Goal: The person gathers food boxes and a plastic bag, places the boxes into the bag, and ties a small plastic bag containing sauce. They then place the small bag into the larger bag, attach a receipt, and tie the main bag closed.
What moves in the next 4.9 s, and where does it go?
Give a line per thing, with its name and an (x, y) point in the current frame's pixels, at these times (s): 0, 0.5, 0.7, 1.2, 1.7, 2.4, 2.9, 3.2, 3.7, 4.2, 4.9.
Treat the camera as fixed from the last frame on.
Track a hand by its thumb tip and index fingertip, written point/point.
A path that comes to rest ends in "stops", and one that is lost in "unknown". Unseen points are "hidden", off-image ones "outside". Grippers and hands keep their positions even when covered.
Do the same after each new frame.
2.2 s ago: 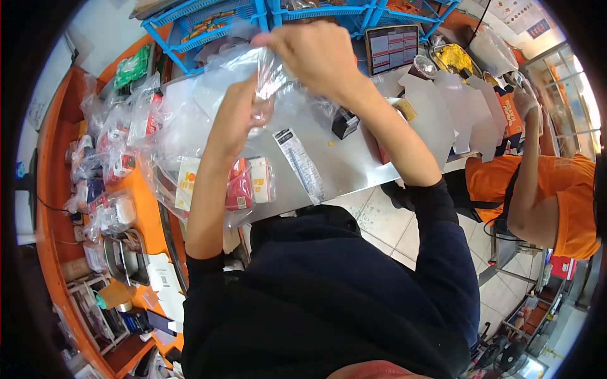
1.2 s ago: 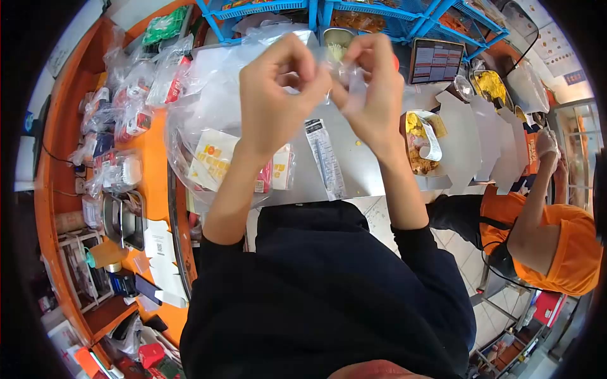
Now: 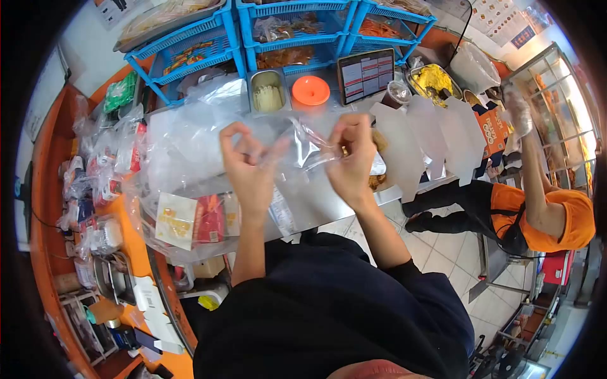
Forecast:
small clear plastic bag: (302, 142) (323, 145) (334, 144) (330, 139) (286, 142) (293, 168) (303, 195) (312, 195) (315, 185) (317, 182) (310, 196)
lidded plastic cup of dark liquid: (396, 94) (396, 94) (396, 94) (396, 94) (396, 94) (306, 166) (311, 189) (315, 186) (315, 186) hidden hidden
left hand: (287, 143)/(256, 125) (302, 155)/(318, 147) (303, 145)/(323, 138) (299, 146)/(277, 124) (277, 173)/(276, 167) (280, 164)/(282, 173) (281, 183)/(270, 185) (290, 204)/(284, 205) (294, 186)/(255, 164) (311, 201)/(287, 152) (335, 223)/(325, 168)
right hand: (313, 141)/(331, 130) (342, 142)/(360, 130) (351, 145)/(367, 128) (356, 126)/(367, 110) (380, 103)/(370, 70) (315, 177)/(324, 139) (310, 211)/(311, 167) (339, 179)/(340, 183) (347, 156)/(343, 165) (323, 185)/(328, 160) (336, 223)/(274, 224)

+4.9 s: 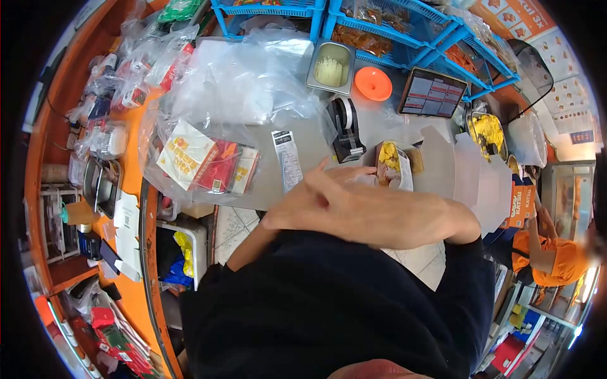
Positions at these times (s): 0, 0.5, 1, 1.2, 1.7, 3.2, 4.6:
small clear plastic bag: (335, 189) (326, 196) (338, 195) (346, 197) (344, 162) (335, 162) (328, 156)
lidded plastic cup of dark liquid: hidden (331, 205) (340, 205) (346, 201) hidden (334, 164) (334, 164)
left hand: (345, 226)/(361, 169) (349, 185)/(355, 193) (347, 204)/(352, 202) (346, 187)/(354, 183) (346, 173)/(345, 165) (334, 149)/(337, 141) (332, 142)/(333, 139)
right hand: (353, 233)/(291, 208) (315, 69)/(312, 64) (339, 60)/(337, 61) (373, 135)/(376, 133) (342, 168)/(348, 182) (342, 151)/(347, 132) (338, 150)/(341, 131)

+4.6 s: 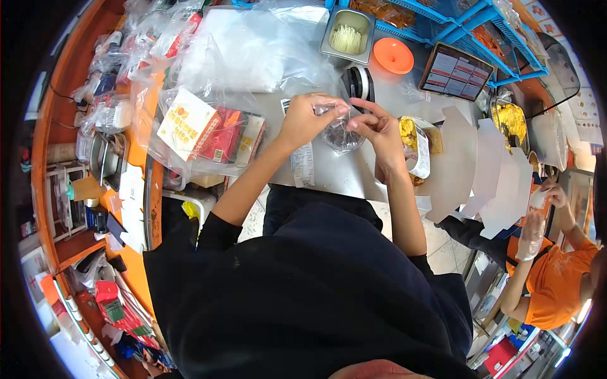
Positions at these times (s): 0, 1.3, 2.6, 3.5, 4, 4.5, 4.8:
large clear bag with food boxes: (209, 131) (209, 131) (209, 131) (209, 131) (209, 131) (201, 133) (190, 123)
left hand: (345, 112)/(345, 109) (342, 115)/(348, 109) (355, 135)/(355, 125) (356, 136)/(353, 125) (346, 136)/(347, 127) (141, 106)/(134, 97) (113, 115)/(110, 104)
right hand: (350, 121)/(355, 101) (351, 120)/(355, 100) (361, 128)/(359, 138) (363, 136)/(361, 144) (359, 155)/(364, 158) (211, 111)/(215, 78) (276, 18)/(284, 15)

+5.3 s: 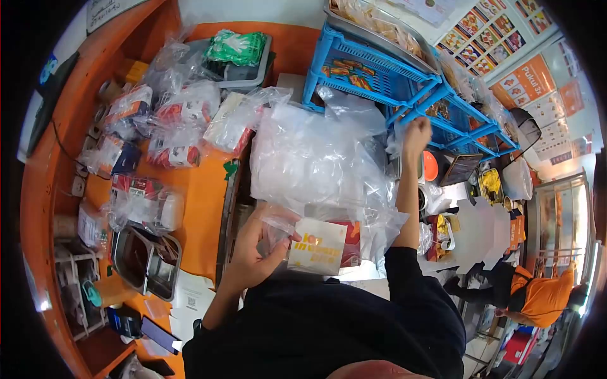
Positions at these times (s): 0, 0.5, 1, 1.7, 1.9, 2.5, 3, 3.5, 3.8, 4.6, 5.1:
large clear bag with food boxes: (321, 244) (318, 246) (317, 243) (337, 248) (338, 244) (349, 245) (330, 237) (308, 233) (310, 242) (305, 248) (305, 249)
left hand: (284, 242)/(291, 218) (283, 253)/(290, 228) (266, 300)/(267, 247) (332, 265)/(328, 223) (345, 259)/(346, 219) (367, 269)/(375, 256) (342, 248)/(337, 241) (318, 239)/(310, 233) (319, 252)/(315, 246) stops
right hand: (405, 119)/(403, 116) (392, 116)/(393, 118) (254, 253)/(245, 241) (418, 281)/(419, 238) (344, 265)/(356, 230) (405, 146)/(406, 143) (425, 157)/(425, 156) (315, 249)/(327, 263) (315, 256)/(325, 265) (328, 249)/(341, 233) (323, 256)/(326, 229)

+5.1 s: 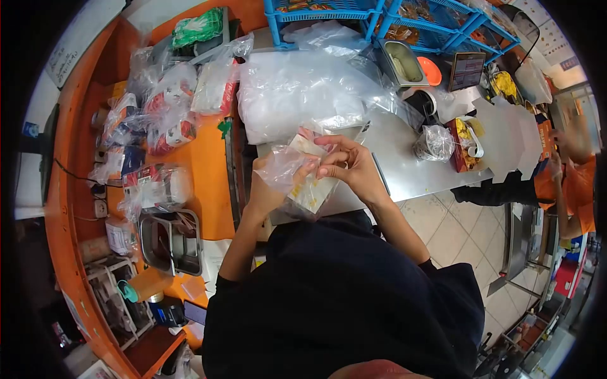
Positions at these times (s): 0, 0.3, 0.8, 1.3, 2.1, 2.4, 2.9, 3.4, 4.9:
small clear plastic bag: (434, 142) (434, 142) (434, 142) (434, 142) (433, 140) (401, 135) stops
lidded plastic cup of dark liquid: (432, 145) (432, 145) (432, 145) (432, 145) (432, 142) (400, 142) stops
large clear bag with food boxes: (305, 173) (305, 172) (305, 173) (306, 172) (314, 168) (314, 168) (314, 168) (314, 168) (332, 160)
long white printed receipt: (358, 139) (358, 139) (358, 139) (358, 139) (358, 139) (358, 139) (379, 159) (402, 175) (349, 161)
left hand: (311, 166)/(310, 159) (312, 166)/(311, 159) (315, 177)/(312, 163) (306, 178)/(307, 166) (377, 189)/(354, 151) (377, 141)/(377, 123) (380, 153)/(375, 147) (406, 141)/(400, 126) (365, 201)/(360, 199)
right hand: (319, 171)/(315, 142) (318, 169)/(315, 140) (317, 172)/(319, 151) (319, 173)/(316, 160) (433, 149)/(448, 127) (425, 141)/(443, 117) (447, 141)/(450, 142) (457, 149)/(455, 145) (439, 116)/(437, 117)

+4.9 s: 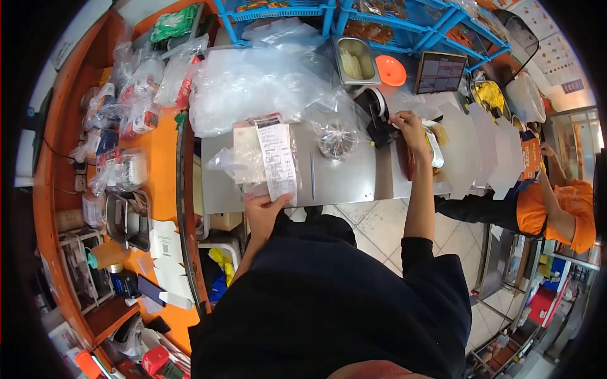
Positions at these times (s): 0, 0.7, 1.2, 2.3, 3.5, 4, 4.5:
large clear bag with food boxes: (258, 156) (252, 156) (255, 162) (254, 160) (256, 161) (252, 167) (253, 163)
long white printed receipt: (277, 158) (274, 155) (280, 156) (279, 156) (283, 157) (279, 174) (278, 166)
right hand: (392, 117)/(392, 119) (397, 148)/(396, 146) (385, 142)/(383, 144) (393, 142)/(391, 151) (337, 151)/(328, 151) (261, 120)/(256, 113) (264, 116)/(265, 110)

